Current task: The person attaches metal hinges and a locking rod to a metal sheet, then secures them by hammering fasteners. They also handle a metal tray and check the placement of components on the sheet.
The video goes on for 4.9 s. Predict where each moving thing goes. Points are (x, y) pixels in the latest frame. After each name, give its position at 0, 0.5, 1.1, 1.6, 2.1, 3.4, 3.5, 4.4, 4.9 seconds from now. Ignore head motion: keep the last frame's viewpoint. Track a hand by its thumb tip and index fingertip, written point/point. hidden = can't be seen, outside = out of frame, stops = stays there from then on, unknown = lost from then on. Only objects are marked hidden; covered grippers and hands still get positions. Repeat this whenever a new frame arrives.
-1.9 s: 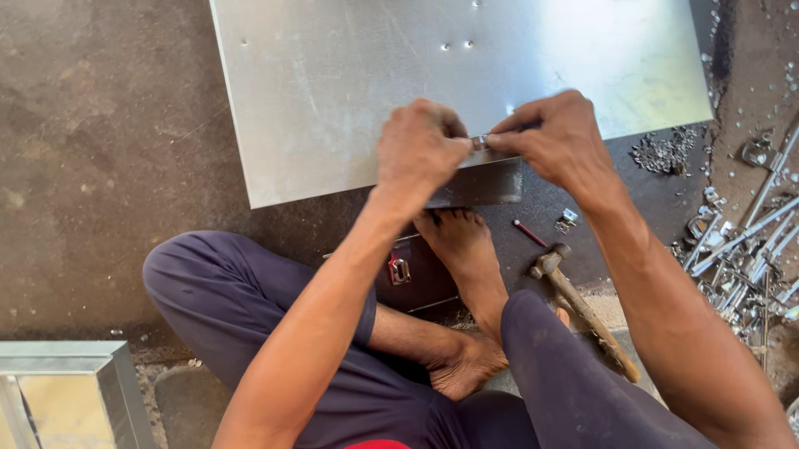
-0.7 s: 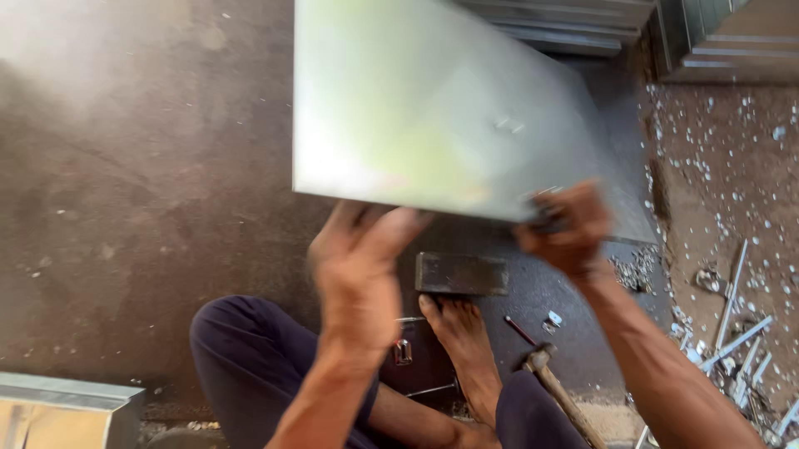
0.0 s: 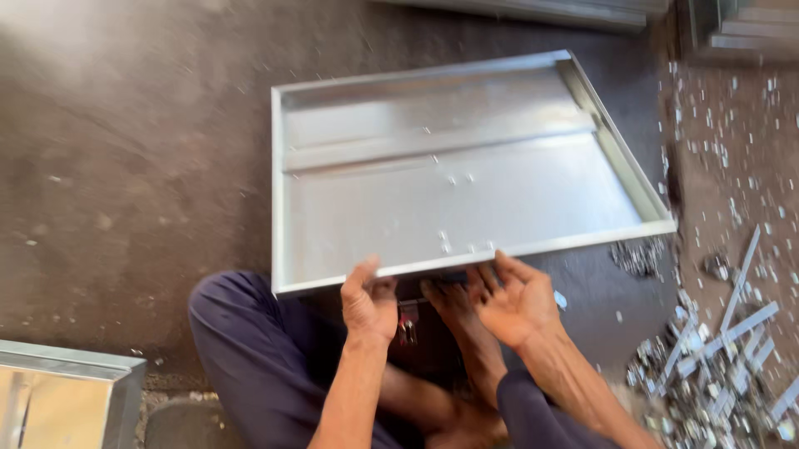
shallow sheet-metal tray panel: (449, 168) (446, 155) (435, 102) (436, 154) (439, 152) (441, 167) (435, 167) (449, 166) (484, 140)
wooden-handled hammer: (566, 407) (566, 407) (566, 407) (566, 407) (566, 407) (526, 288) (500, 282) (505, 292) (598, 189)
rectangular steel anvil block: (447, 277) (457, 258) (467, 237) hidden hidden hidden hidden hidden hidden
left hand: (369, 251)/(370, 257) (468, 236)/(464, 256) (429, 168)/(432, 175) (450, 257)/(452, 255) (446, 254)/(446, 253) (444, 259)/(442, 249) (443, 259)/(439, 248) (451, 264)/(445, 251) (464, 228)/(464, 234)
right hand: (499, 254)/(486, 251) (525, 269)/(482, 249) (447, 203)/(487, 195) (534, 256)/(534, 260) (525, 253)/(523, 258) (497, 294)/(498, 287) (515, 323)/(521, 328) (512, 318)/(514, 326) (556, 232)/(570, 236)

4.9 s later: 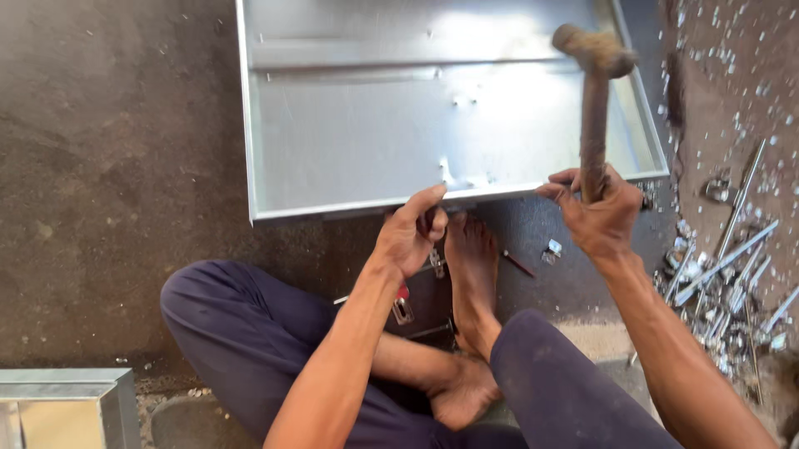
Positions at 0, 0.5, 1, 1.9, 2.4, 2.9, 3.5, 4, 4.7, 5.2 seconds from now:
shallow sheet-metal tray panel: (443, 81) (452, 84) (453, 93) (479, 88) (479, 88) (479, 88) (479, 88) (479, 88) (502, 89) outside
wooden-handled hammer: (594, 125) (510, 224) (690, 310) (616, 288) (628, 310) stops
small metal rod guide bracket: (552, 252) (552, 252) (552, 252) (552, 252) (544, 227) (536, 218) (525, 231) (528, 250) (508, 225) outside
left hand: (438, 192)/(440, 199) (433, 204)/(419, 184) (428, 207)/(410, 183) (550, 267)/(555, 241) (545, 235)/(548, 226) (539, 232)/(536, 225) (519, 243)/(521, 239) (516, 252)/(516, 246) (458, 173)/(472, 160) outside
right hand: (547, 183)/(564, 185) (538, 276)/(535, 279) (488, 244)/(488, 239) (629, 317)/(636, 327) (670, 209)/(675, 200) (566, 243)/(565, 237) (543, 250)/(540, 243) (547, 253)/(543, 242) (531, 227)/(527, 209) outside

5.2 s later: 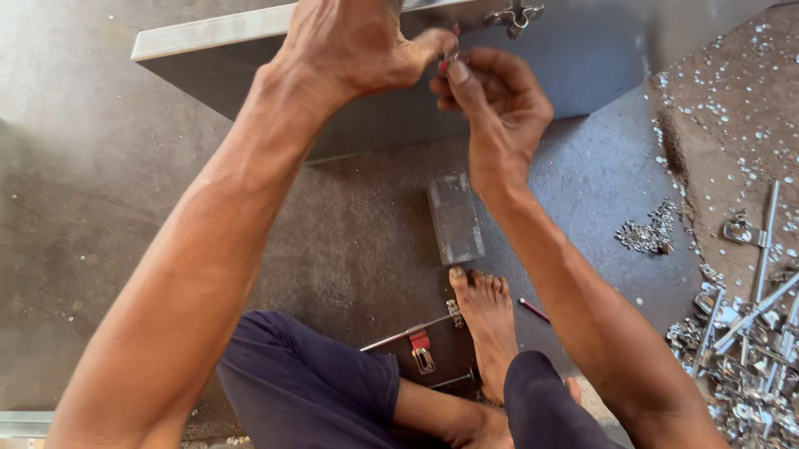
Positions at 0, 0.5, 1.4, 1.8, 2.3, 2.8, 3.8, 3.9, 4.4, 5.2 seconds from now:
shallow sheet-metal tray panel: (449, 62) (447, 55) (448, 152) (437, 177) (449, 177) (445, 190) (450, 183) (459, 181) (478, 147) (465, 150)
wooden-handled hammer: (619, 355) (619, 355) (619, 355) (610, 350) (600, 344) (499, 283) (497, 293) (520, 315) (613, 310) (599, 309)
left hand: (442, 44)/(408, 20) (454, 53)/outside (438, 227)/(439, 222) (449, 282)/(451, 271) (437, 281)/(438, 270) (442, 279)/(439, 273) (441, 284)/(437, 274) (439, 283)/(437, 271) (443, 207)/(453, 206) (440, 253)/(446, 257)
right hand: (461, 76)/(467, 61) (462, 60)/(477, 37) (503, 231)/(506, 230) (520, 271)/(535, 264) (601, 366)/(621, 360) (461, 293)/(471, 281) (467, 300)/(469, 281) (481, 309)/(485, 293) (490, 259)/(506, 238) (477, 247)/(472, 222)

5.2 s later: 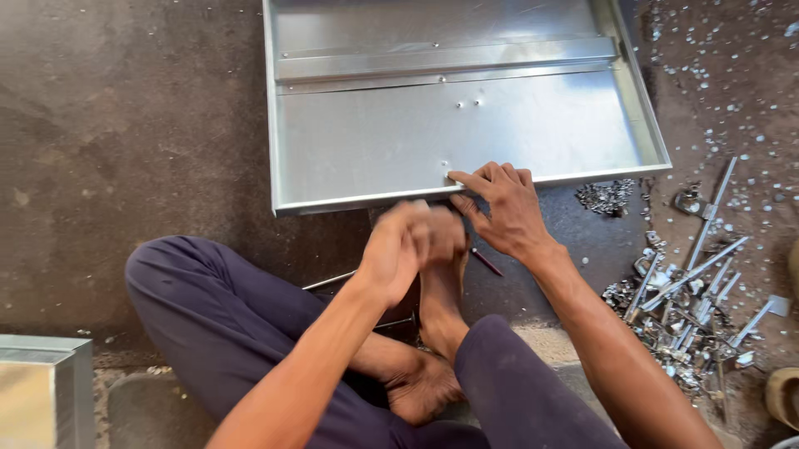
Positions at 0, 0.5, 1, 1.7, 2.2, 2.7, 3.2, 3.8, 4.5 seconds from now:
shallow sheet-metal tray panel: (456, 87) (451, 93) (449, 99) (455, 82) (446, 63) (368, 20) (451, 121) (443, 119) (449, 141)
wooden-handled hammer: (567, 276) (559, 274) (499, 227) (678, 328) (539, 242) (564, 286) stops
locking rod with hasp: (350, 277) (350, 277) (350, 277) (350, 277) (350, 277) (350, 277) (350, 277) (283, 220) (250, 198)
left hand: (416, 206)/(423, 211) (317, 153)/(303, 172) (332, 181)/(310, 168) (332, 177)/(313, 167) (351, 192)/(373, 141) (398, 161)/(416, 84) (350, 269)/(351, 255) (345, 227)/(352, 211) (284, 169)/(278, 160)
right hand: (454, 203)/(452, 175) (570, 314)/(581, 311) (515, 278)/(512, 294) (437, 238)/(439, 224) (433, 217)/(440, 216) (501, 297)/(498, 277) (451, 322)/(439, 295) (482, 297)/(477, 313) (617, 219)/(620, 218)

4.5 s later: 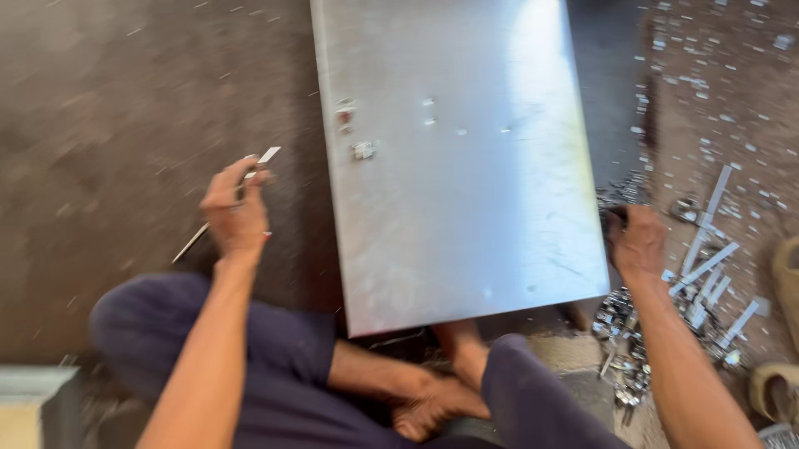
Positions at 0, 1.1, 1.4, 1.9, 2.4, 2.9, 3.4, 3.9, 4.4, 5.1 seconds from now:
shallow sheet-metal tray panel: (456, 143) (456, 143) (456, 143) (456, 143) (456, 143) (456, 143) (451, 151) (798, 304) (459, 197) (438, 132)
rectangular steel anvil block: (417, 240) (417, 240) (417, 240) (417, 240) (417, 240) (417, 240) (417, 240) (417, 240) (418, 247) (420, 257)
locking rod with hasp: (228, 203) (405, 127) (407, 128) (401, 128) (403, 126) (408, 126) (403, 128) (452, 218) (501, 308) (493, 285)
left hand: (266, 170)/(259, 160) (431, 118)/(436, 118) (424, 134)/(424, 121) (434, 127)/(424, 112) (431, 124)/(432, 115) (434, 126)/(436, 116) (376, 218)/(351, 147) outside (411, 331)/(448, 323) (401, 190)/(424, 177)
right hand: (616, 216)/(619, 214) (604, 149)/(605, 153) (477, 100)/(475, 98) (440, 95)/(440, 95) (448, 127)/(444, 123) (446, 128)/(464, 108) (444, 130)/(438, 111) outside (535, 227)/(498, 209) (499, 229)/(464, 219)

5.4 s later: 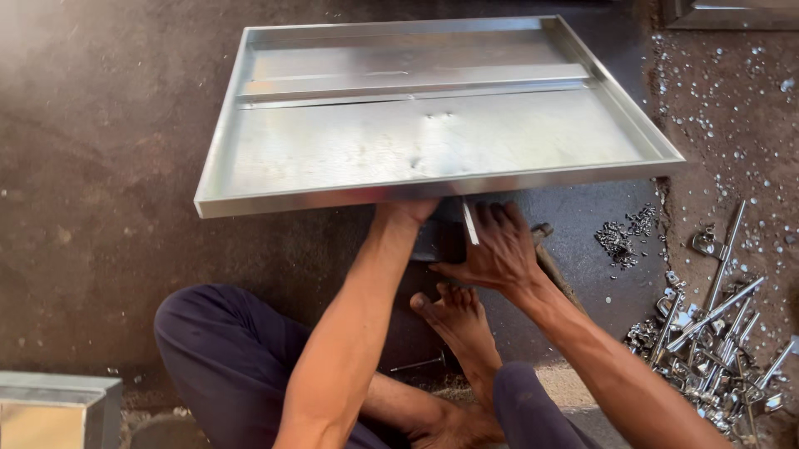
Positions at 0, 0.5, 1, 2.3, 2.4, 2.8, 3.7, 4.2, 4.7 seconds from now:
shallow sheet-metal tray panel: (424, 110) (415, 112) (413, 140) (430, 140) (428, 127) (426, 127) (465, 144) (458, 126) (473, 125)
wooden-handled hammer: (559, 277) (570, 293) (579, 306) (519, 180) (609, 223) (587, 254) (600, 180) (578, 169) (534, 171)
locking rod with hasp: (469, 222) (451, 241) (449, 276) (459, 270) (458, 259) (460, 257) (495, 272) (483, 240) (483, 240)
left hand: (400, 145)/(427, 134) (410, 159)/(426, 160) (405, 192)/(416, 191) (411, 181)/(415, 177) (411, 181)/(414, 177) (412, 183)/(414, 177) (438, 198)/(433, 187) (491, 269)/(495, 177) (443, 242)/(492, 173)
right hand: (431, 274)/(466, 197) (488, 208)/(506, 208) (601, 352)/(609, 358) (542, 232)/(533, 257) (562, 236)/(548, 255) (513, 251)/(507, 261) (569, 241)/(588, 233) (547, 235)/(569, 227) (538, 226)/(535, 242)

